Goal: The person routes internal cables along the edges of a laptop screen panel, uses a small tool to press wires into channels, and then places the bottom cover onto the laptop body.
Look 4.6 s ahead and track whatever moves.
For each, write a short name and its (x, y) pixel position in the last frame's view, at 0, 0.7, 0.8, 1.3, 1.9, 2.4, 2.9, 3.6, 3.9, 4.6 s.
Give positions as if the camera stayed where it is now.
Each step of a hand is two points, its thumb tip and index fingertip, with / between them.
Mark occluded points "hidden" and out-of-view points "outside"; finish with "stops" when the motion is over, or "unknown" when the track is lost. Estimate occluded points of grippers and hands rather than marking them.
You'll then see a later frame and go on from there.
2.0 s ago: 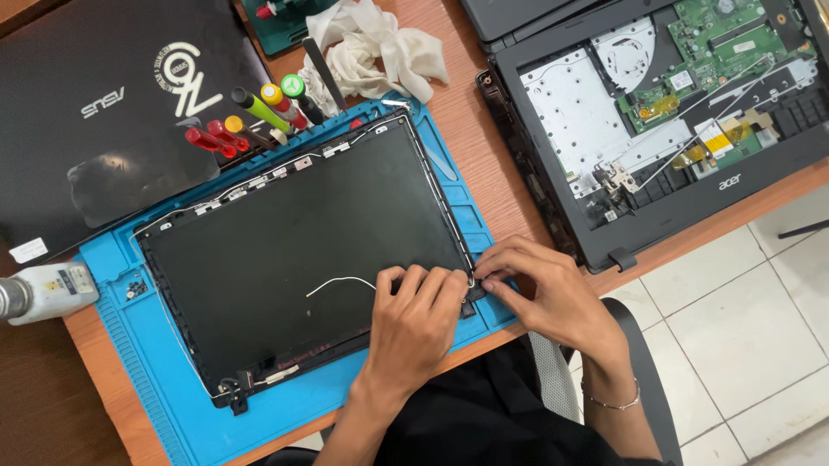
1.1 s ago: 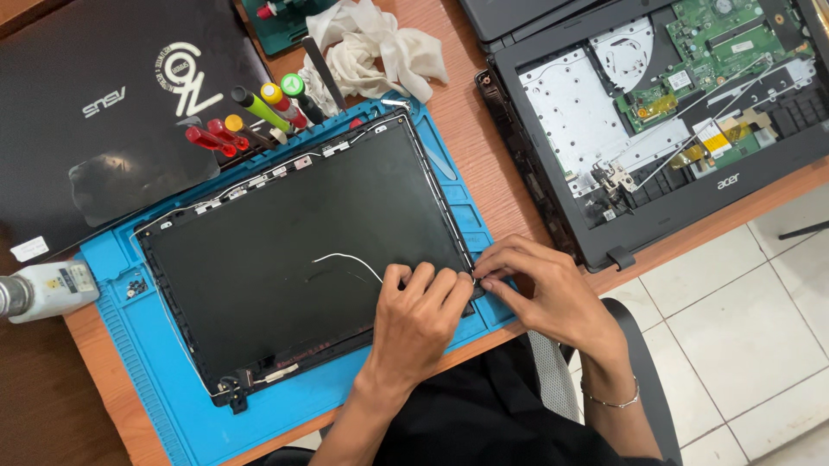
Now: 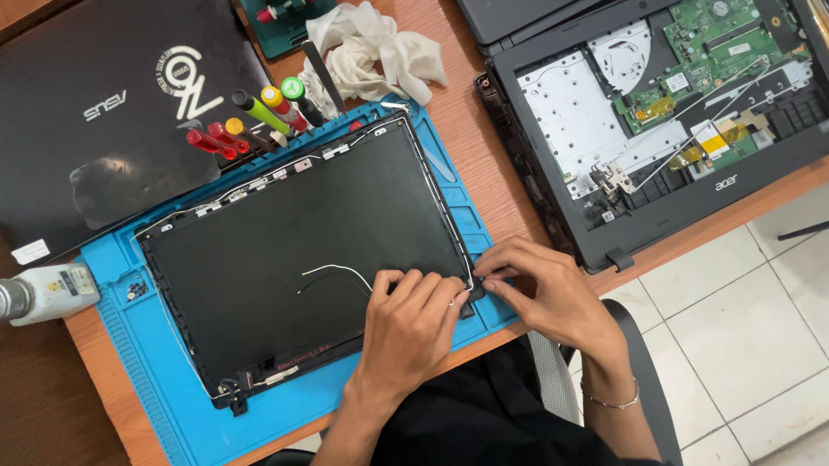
white and black antenna cable: (469, 280) (465, 284) (465, 283) (466, 286) (463, 292) (458, 291) (439, 279) (424, 275) (434, 188) (424, 178)
left hand: (463, 293)/(456, 294) (461, 304)/(452, 308) (461, 303)/(451, 308) (463, 312)/(455, 309) (460, 324)/(452, 324) (465, 336)/(447, 322) (423, 223)/(417, 232) (433, 206)/(422, 212) (429, 198)/(420, 201) (425, 189)/(418, 187)
right hand: (486, 289)/(481, 272) (485, 280)/(482, 263) (483, 278)/(481, 263) (471, 272)/(472, 251) (464, 257)/(470, 246) (456, 255)/(448, 236) (454, 256)/(446, 241) (452, 250)/(445, 235) (455, 218)/(454, 189) (441, 174)/(439, 152)

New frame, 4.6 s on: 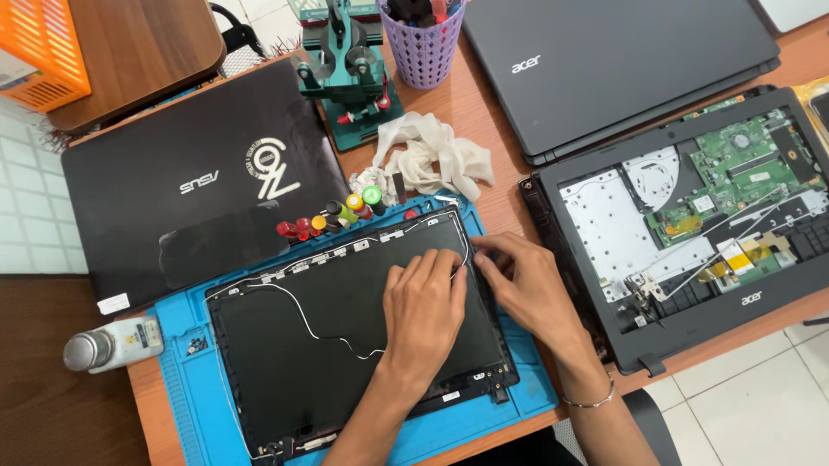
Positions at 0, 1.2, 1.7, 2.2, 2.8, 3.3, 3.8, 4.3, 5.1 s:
white and black antenna cable: (464, 261) (448, 249) (448, 245) (443, 247) (449, 249) (454, 266) (455, 261) (454, 311) (448, 325)
left hand: (464, 271)/(458, 269) (443, 257)/(438, 263) (445, 255)/(441, 260) (441, 255)/(436, 261) (443, 260)/(437, 271) (453, 280)/(444, 286) (461, 291)/(452, 294) (430, 283)/(421, 292) (367, 252)/(360, 264)
right hand: (477, 257)/(475, 237) (473, 261)/(473, 236) (473, 261)/(473, 236) (468, 238)/(474, 223) (457, 226)/(463, 221) (449, 232)/(453, 216) (445, 236)/(450, 224) (446, 237)/(445, 226) (426, 241)/(431, 225)

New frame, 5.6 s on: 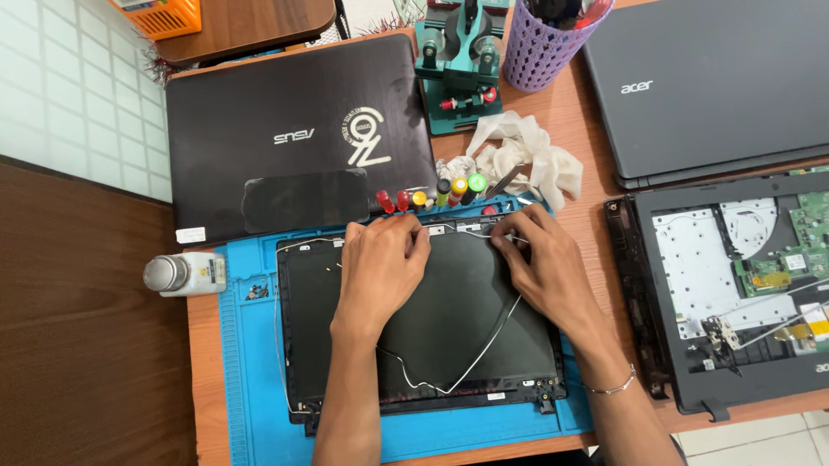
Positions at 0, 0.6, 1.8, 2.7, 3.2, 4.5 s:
white and black antenna cable: (497, 331) (498, 335) (495, 337) (485, 339) (489, 346) (475, 347)
thin silver display cable: (277, 331) (277, 331) (280, 334) (276, 333) (374, 231) (349, 232)
left hand: (425, 233)/(414, 246) (422, 232)/(411, 245) (381, 231)/(380, 235) (371, 230)/(368, 231) (363, 225)/(362, 226) (336, 229)/(339, 223)
right hand: (499, 241)/(500, 233) (492, 248)/(495, 241) (466, 233)/(469, 226) (453, 236)/(455, 228) (442, 242)/(441, 229) (429, 238)/(429, 227)

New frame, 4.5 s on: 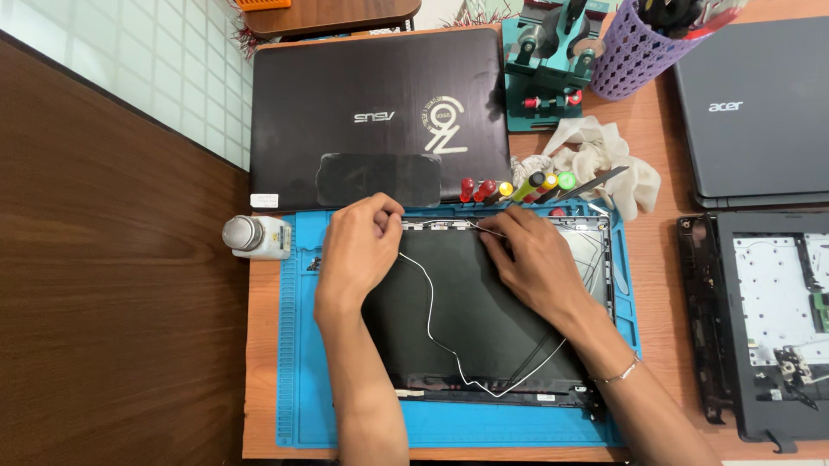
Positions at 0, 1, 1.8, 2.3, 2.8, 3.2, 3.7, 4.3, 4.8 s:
white and black antenna cable: (554, 352) (543, 342) (580, 345) (588, 345) (575, 348) (512, 360) stops
thin silver display cable: (412, 221) (370, 226) (398, 226) (400, 226) (367, 240) (314, 327) (314, 317) (312, 317) (309, 307)
left hand: (395, 217)/(398, 212) (346, 230)/(354, 222) (382, 221)/(375, 220) (383, 222)/(376, 221) (352, 227)/(347, 227) (306, 316)/(303, 306) (321, 388)/(325, 372) (330, 384)/(329, 381) (342, 371)/(340, 365)
right hand: (484, 239)/(486, 229) (501, 238)/(504, 229) (578, 266)/(586, 242) (584, 264)/(601, 243) (584, 254)/(590, 243) (519, 301)/(524, 271) (477, 387)/(466, 344) (472, 366)/(468, 345) (471, 370)/(476, 349)

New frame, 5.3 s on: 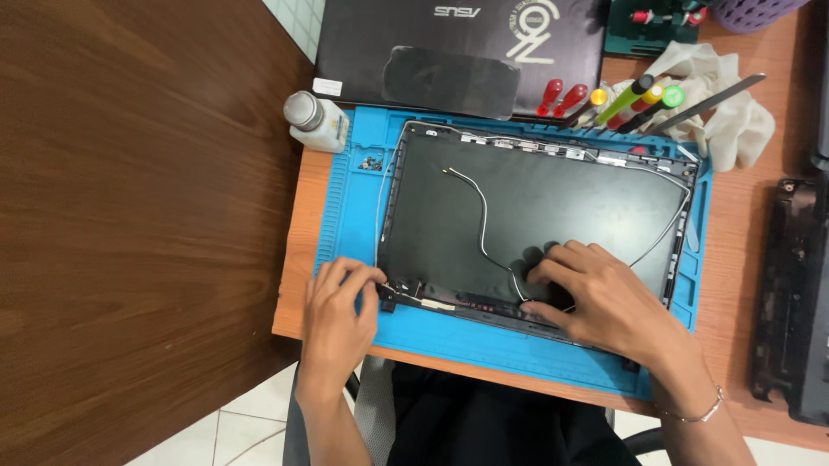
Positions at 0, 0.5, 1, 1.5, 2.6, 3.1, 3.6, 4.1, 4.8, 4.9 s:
white and black antenna cable: (641, 258) (672, 275) (701, 288) (718, 306) stops
thin silver display cable: (378, 207) (455, 220) stops
lime green screwdriver with black cap: (623, 100) (623, 100) (623, 100) (623, 100) (636, 126) (653, 149) (673, 356) hidden hidden hidden
left hand: (370, 283)/(379, 278) (399, 275)/(401, 264) (499, 256)/(494, 251) (664, 132)/(719, 83) (661, 130)/(679, 104) (710, 141)/(686, 113) (700, 373)/(704, 347) (702, 369)/(693, 341) (678, 382)/(674, 382) (689, 399)/(688, 394)
right hand: (530, 312)/(535, 280) (654, 281)/(660, 258) (664, 282)/(675, 252) (709, 242)/(719, 210) (695, 243)/(717, 212) (693, 245)/(717, 215) (679, 275)/(714, 230) (678, 294)/(702, 256) stops

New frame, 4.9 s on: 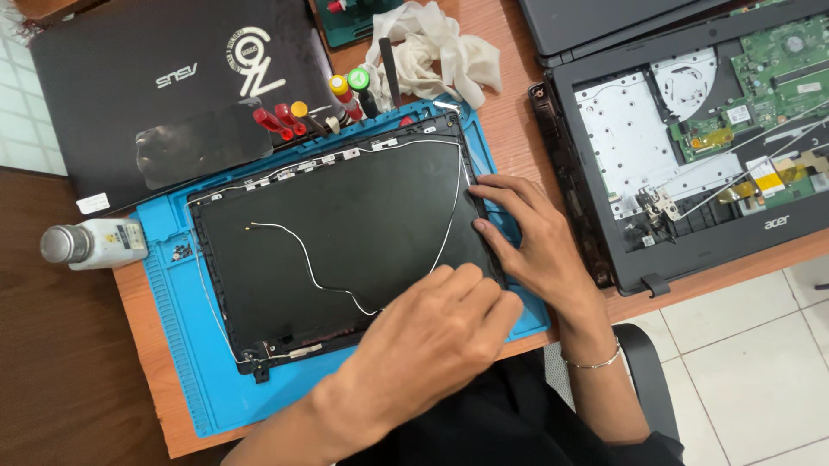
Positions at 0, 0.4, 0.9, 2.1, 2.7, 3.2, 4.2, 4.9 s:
left hand: (490, 325)/(481, 323) (478, 319)/(478, 318) (478, 306)/(482, 297) (446, 314)/(459, 302) (463, 307)/(473, 296) (462, 297)/(470, 284) (468, 304)/(469, 301) (460, 298)/(452, 303)

